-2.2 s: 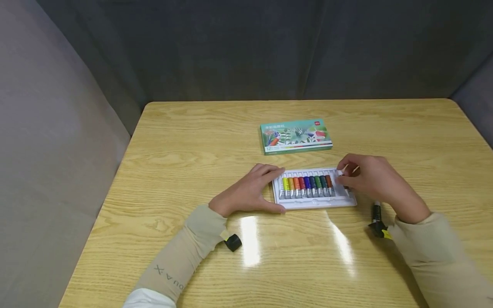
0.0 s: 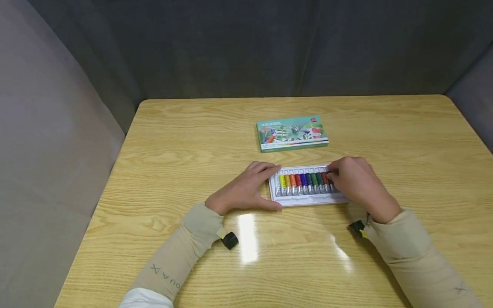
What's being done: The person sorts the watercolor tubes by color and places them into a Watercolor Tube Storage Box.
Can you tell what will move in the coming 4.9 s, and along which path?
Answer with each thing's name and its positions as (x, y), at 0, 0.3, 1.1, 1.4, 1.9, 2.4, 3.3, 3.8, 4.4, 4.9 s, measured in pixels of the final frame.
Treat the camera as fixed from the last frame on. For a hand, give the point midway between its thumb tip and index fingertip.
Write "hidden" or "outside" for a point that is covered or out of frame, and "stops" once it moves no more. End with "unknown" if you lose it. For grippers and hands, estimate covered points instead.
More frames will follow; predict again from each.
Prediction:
black watercolor tube: (371, 210) (371, 210) (371, 210) (371, 210) (371, 210) (373, 211) (365, 190) (345, 180) (336, 178) (336, 178)
right hand: (333, 171) (333, 171) (334, 173) (342, 172) (357, 182) (368, 200) (361, 183) (344, 171) (335, 169) (336, 170)

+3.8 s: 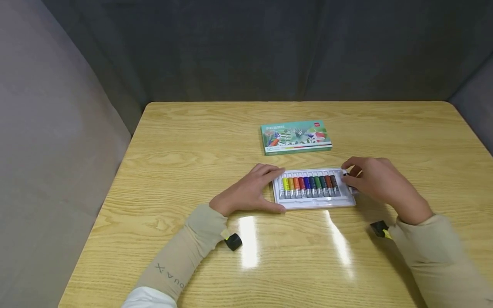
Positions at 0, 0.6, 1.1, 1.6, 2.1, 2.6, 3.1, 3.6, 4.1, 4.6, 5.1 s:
black watercolor tube: (349, 183) (339, 181) stops
right hand: (347, 175) (338, 173) (339, 173) (340, 175) (340, 177) (341, 177) (340, 174) (335, 175) (328, 187) stops

